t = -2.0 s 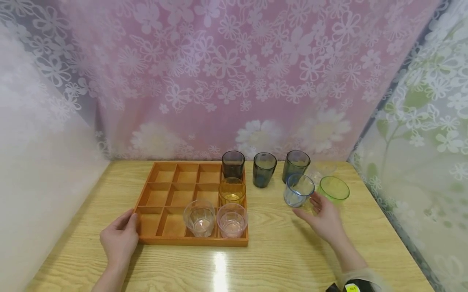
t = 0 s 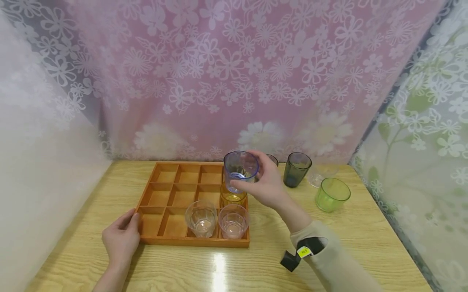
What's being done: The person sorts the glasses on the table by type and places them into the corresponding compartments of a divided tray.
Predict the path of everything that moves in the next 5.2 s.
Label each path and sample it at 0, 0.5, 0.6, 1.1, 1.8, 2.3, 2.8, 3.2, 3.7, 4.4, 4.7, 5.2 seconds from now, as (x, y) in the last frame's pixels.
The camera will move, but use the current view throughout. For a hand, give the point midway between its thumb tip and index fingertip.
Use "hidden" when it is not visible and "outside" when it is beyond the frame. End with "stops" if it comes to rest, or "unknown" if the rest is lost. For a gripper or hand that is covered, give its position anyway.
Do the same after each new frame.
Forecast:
blue tinted glass: (241, 170) (208, 170) (206, 172) (203, 182) (206, 192) stops
green tinted glass: (332, 195) (332, 195) (332, 195) (332, 195) (332, 195) (332, 195) (332, 195) (332, 195) (332, 195) (332, 195) (332, 194) (321, 180)
right hand: (243, 167) (212, 165) (210, 167) (205, 178) (209, 185) (216, 181) (247, 185) (282, 184) (331, 177) (339, 188) (336, 189) (326, 176)

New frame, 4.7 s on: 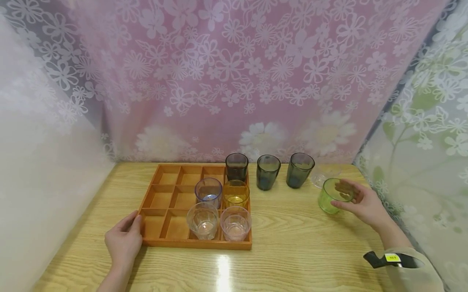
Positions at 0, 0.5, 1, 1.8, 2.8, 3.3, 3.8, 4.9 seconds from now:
green tinted glass: (335, 195) (323, 182) (272, 162) (218, 148) (179, 179) (177, 191) (181, 192) (182, 193)
right hand: (340, 190) (328, 177) (278, 156) (223, 141) (181, 172) (177, 185) (181, 186) (235, 173)

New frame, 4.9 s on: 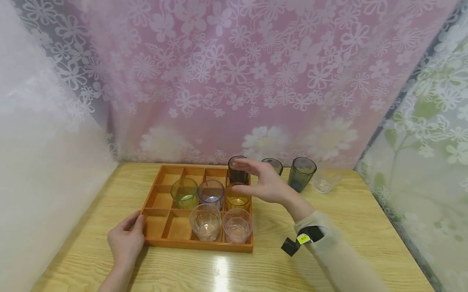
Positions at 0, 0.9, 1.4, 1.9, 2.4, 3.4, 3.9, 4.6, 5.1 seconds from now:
clear faceted glass: (326, 179) (326, 179) (326, 179) (326, 179) (329, 175) (312, 155) (263, 159) (213, 180) (186, 191)
right hand: (238, 175) (328, 162) (342, 167) (334, 170) (333, 164) (311, 147) (267, 154) (214, 174) (186, 187)

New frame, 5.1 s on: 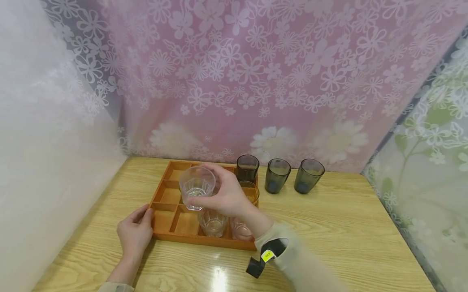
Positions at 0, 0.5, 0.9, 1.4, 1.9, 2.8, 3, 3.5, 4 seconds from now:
clear faceted glass: (197, 187) (181, 201) (181, 208) (179, 213) (183, 217) stops
right hand: (198, 183) (183, 198) (184, 206) (183, 208) (186, 213) (213, 199) (226, 194) (266, 186) (288, 185)

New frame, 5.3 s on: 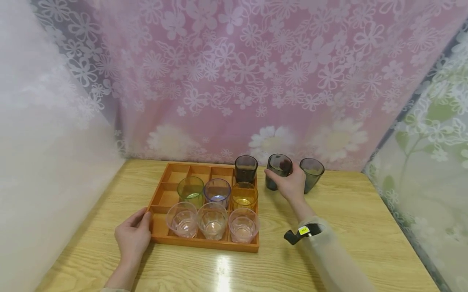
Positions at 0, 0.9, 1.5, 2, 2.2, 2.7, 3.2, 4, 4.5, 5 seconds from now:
dark gray tumbler: (278, 171) (257, 137) (224, 144) (217, 160) (216, 163) (218, 170) stops
right hand: (277, 167) (257, 133) (224, 140) (217, 158) (216, 162) (219, 165) (220, 165) (252, 157) (299, 155) (323, 163)

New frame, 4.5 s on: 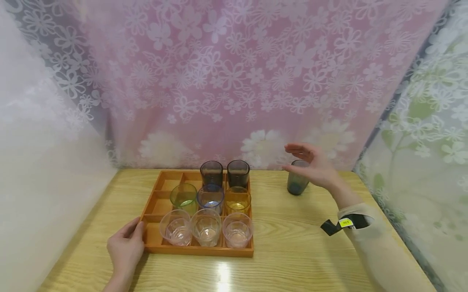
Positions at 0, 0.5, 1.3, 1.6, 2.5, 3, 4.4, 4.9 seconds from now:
dark gray tumbler: (298, 178) (298, 178) (300, 177) (297, 173) (254, 150) (227, 149) (184, 155) (186, 164)
right hand: (288, 157) (313, 164) (301, 173) (299, 168) (255, 145) (227, 144) (187, 151) (187, 162)

